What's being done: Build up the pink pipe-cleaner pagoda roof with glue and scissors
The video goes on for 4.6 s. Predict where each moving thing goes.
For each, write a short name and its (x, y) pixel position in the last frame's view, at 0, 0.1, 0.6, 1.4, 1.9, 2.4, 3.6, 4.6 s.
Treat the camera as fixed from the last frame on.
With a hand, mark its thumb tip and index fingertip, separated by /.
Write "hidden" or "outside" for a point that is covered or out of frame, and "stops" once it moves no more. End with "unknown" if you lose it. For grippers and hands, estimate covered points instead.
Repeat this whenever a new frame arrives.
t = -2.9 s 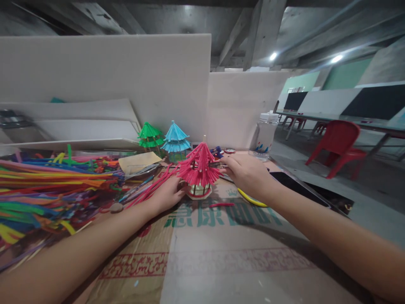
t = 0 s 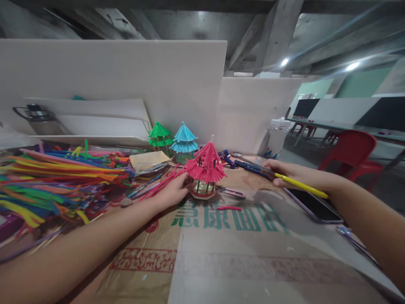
pink pipe-cleaner pagoda: (205, 170) (206, 170) (208, 172) (211, 175) (211, 175) (211, 176) (207, 174) (212, 177)
yellow and red handled scissors: (277, 176) (278, 179) (264, 188) (259, 191) (257, 190) (255, 191) (262, 189) (260, 191)
left hand: (195, 184)/(193, 184) (195, 184)/(192, 184) (195, 185)/(189, 188) (196, 188)/(196, 189) (197, 189)/(193, 191) (197, 189)/(190, 194) (194, 187)/(192, 191) (198, 189)/(187, 192)
right hand: (268, 182)/(260, 175) (270, 188)/(262, 182) (258, 199)/(254, 190) (252, 205)/(245, 195) (248, 203)/(246, 195) (247, 205)/(243, 196) (263, 203)/(251, 194) (265, 206)/(250, 199)

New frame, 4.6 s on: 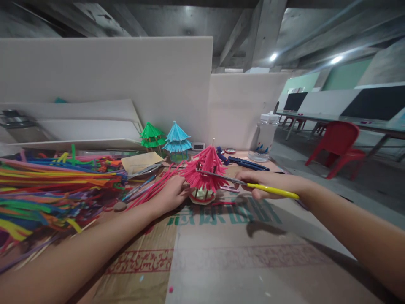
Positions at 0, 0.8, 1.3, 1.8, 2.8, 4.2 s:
left hand: (193, 187)/(182, 191) (193, 188)/(183, 192) (193, 187)/(184, 191) (192, 188)/(184, 191) (191, 190)/(188, 193) (188, 188)/(194, 184)

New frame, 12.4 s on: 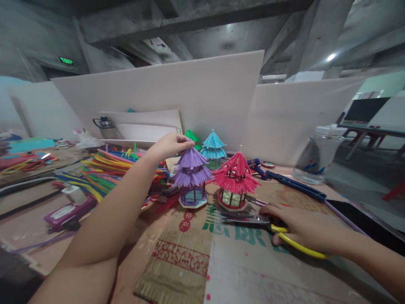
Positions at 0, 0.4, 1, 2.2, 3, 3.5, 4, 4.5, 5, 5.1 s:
pink pipe-cleaner pagoda: (235, 181) (235, 181) (235, 181) (235, 181) (232, 181) (251, 183) (254, 176) (249, 175) stops
purple pipe-cleaner pagoda: (192, 176) (191, 174) (191, 174) (197, 179) (190, 176) (198, 172) (205, 174) (200, 170) stops
left hand: (198, 145)/(190, 152) (192, 142)/(189, 148) (194, 142)/(191, 147) (203, 150)/(193, 153) (197, 145)/(191, 149) (201, 142)/(196, 145) (209, 146)/(207, 147) (199, 141)/(197, 144) (200, 139)/(196, 143) (200, 138)/(196, 143)

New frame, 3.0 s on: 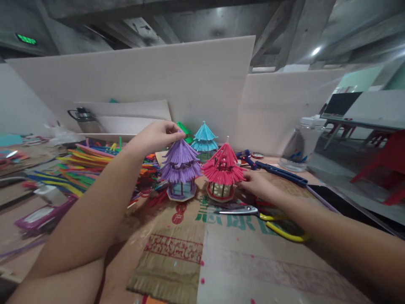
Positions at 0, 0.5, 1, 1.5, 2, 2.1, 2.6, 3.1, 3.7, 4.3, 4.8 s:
pink pipe-cleaner pagoda: (223, 171) (241, 173) (244, 166) (240, 165) stops
purple pipe-cleaner pagoda: (181, 169) (189, 164) (196, 166) (191, 163) (193, 163) (193, 163) (193, 164) (193, 166) (193, 167) (196, 164) (196, 164)
left hand: (187, 136)/(180, 141) (191, 133)/(186, 136) (200, 137)/(197, 138) (188, 132)/(187, 136) (190, 130)/(186, 135) (190, 129)/(185, 135) (193, 130)/(191, 134) (192, 128)/(189, 135) (192, 126)/(190, 134) (199, 128)/(194, 134) (196, 130)/(194, 135)
right hand: (234, 184)/(236, 188) (251, 184)/(251, 186) (250, 180)/(249, 183) (249, 180)/(245, 181) (250, 181)/(246, 180) (250, 181)/(246, 181) (249, 181)/(245, 181) (250, 181)/(245, 181) (250, 181)/(245, 180) (253, 181)/(245, 180) (252, 181)/(247, 183)

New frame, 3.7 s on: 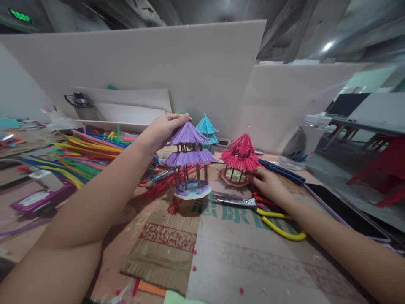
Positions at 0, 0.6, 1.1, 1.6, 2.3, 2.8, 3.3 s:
purple pipe-cleaner pagoda: (191, 159) (194, 156) (194, 156) (193, 156) (202, 163) stops
left hand: (191, 116)/(189, 125) (199, 119)/(194, 125) (196, 121)/(194, 127) (197, 120)/(196, 125) (208, 132)/(204, 134) (202, 120)/(201, 126) (207, 133)/(205, 134)

